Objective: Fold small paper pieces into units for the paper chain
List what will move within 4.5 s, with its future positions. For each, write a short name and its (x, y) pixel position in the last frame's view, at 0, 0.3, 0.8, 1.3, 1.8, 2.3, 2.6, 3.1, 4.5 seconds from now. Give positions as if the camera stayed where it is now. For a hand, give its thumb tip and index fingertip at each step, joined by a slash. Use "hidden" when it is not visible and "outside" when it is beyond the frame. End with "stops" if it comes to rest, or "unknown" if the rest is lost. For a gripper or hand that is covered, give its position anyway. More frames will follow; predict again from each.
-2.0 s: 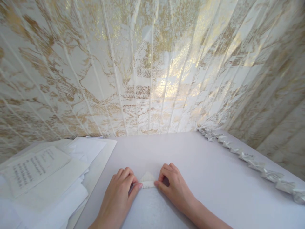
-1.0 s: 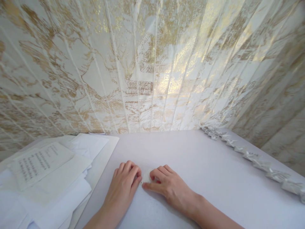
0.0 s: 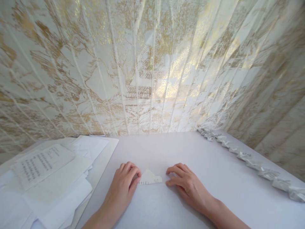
small folded printed paper: (149, 178) (151, 179) (147, 179) (145, 170) (151, 182) (150, 181) (146, 183) (149, 179) (146, 180)
left hand: (138, 177)/(140, 181) (144, 185)/(148, 183) (141, 183)/(145, 187) (145, 175)/(143, 167) (153, 186)/(151, 173) (145, 180)/(143, 169) (147, 180)/(145, 173) (145, 180)/(140, 180) (143, 177)/(142, 180)
right hand: (176, 181)/(168, 188) (162, 188)/(154, 183) (156, 186)/(148, 184) (154, 175)/(151, 180) (156, 183)/(146, 180) (153, 175)/(144, 174) (154, 183)/(139, 179) (155, 172)/(158, 179) (149, 177)/(152, 180)

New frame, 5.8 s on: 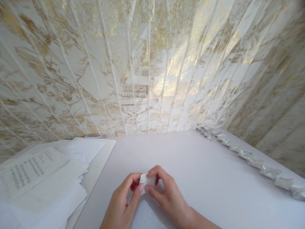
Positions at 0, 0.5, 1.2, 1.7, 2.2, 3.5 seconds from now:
small folded printed paper: (148, 182) (150, 186) (145, 185) (143, 183) (142, 183) (149, 198)
left hand: (142, 184)/(144, 180) (143, 181)/(147, 177) (140, 179)/(141, 176) (143, 182)/(138, 191) (143, 180)/(139, 189) (132, 189)/(145, 191)
right hand: (149, 187)/(148, 180) (150, 183)/(149, 193) (147, 179)/(150, 186) (147, 181)/(149, 183) (146, 180)/(151, 183) (158, 196)/(155, 198)

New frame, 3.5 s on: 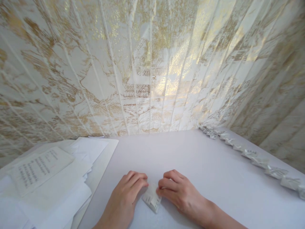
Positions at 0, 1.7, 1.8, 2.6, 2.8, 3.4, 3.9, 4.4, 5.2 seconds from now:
small folded printed paper: (152, 197) (158, 202) (158, 202) (153, 201) (154, 200) (155, 199) (153, 200) (156, 199) (161, 200)
left hand: (136, 189)/(149, 191) (146, 213)/(154, 199) (149, 214)/(155, 197) (144, 196)/(144, 203) (144, 193)/(145, 201) (143, 191)/(145, 196) (145, 189)/(154, 188) (145, 190)/(157, 182) (155, 196)/(147, 199)
right hand: (161, 195)/(158, 197) (178, 214)/(166, 200) (182, 215)/(170, 203) (160, 195)/(162, 201) (161, 192)/(164, 197) (167, 190)/(163, 191) (157, 205)/(149, 202) (178, 194)/(167, 201) (160, 210)/(162, 192)

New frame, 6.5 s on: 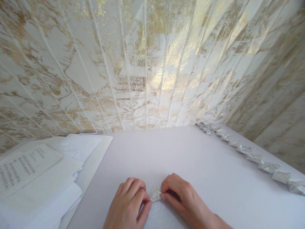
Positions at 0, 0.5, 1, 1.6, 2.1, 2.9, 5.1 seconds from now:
small folded printed paper: (155, 195) (154, 195) (153, 194) (157, 194) (151, 194) (155, 186) (154, 200)
left hand: (145, 198)/(146, 206) (145, 196)/(146, 202) (145, 195)/(153, 192) (144, 196)/(152, 192) (146, 198)/(151, 198) (154, 188)/(153, 179) unknown
right hand: (163, 194)/(165, 201) (161, 189)/(159, 195) (155, 196)/(156, 190) (175, 191)/(163, 186) (157, 193)/(155, 197) (160, 189)/(153, 187) (166, 218)/(155, 209)

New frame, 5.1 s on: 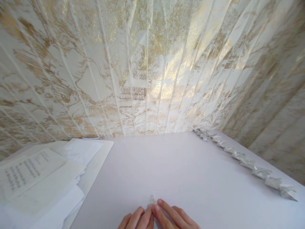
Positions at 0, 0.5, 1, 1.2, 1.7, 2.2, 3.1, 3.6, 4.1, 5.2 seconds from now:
small folded printed paper: (152, 204) (154, 207) (155, 210) (155, 212) (154, 211) (155, 211) (153, 207) (154, 211) (155, 207) (154, 204)

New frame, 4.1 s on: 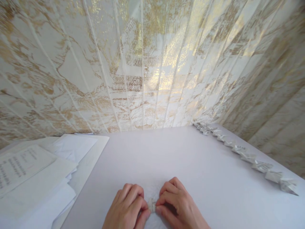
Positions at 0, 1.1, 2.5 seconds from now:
small folded printed paper: (152, 205) (151, 203) (146, 203)
right hand: (158, 207)/(157, 212) (157, 212)/(151, 212) (157, 202)/(152, 209)

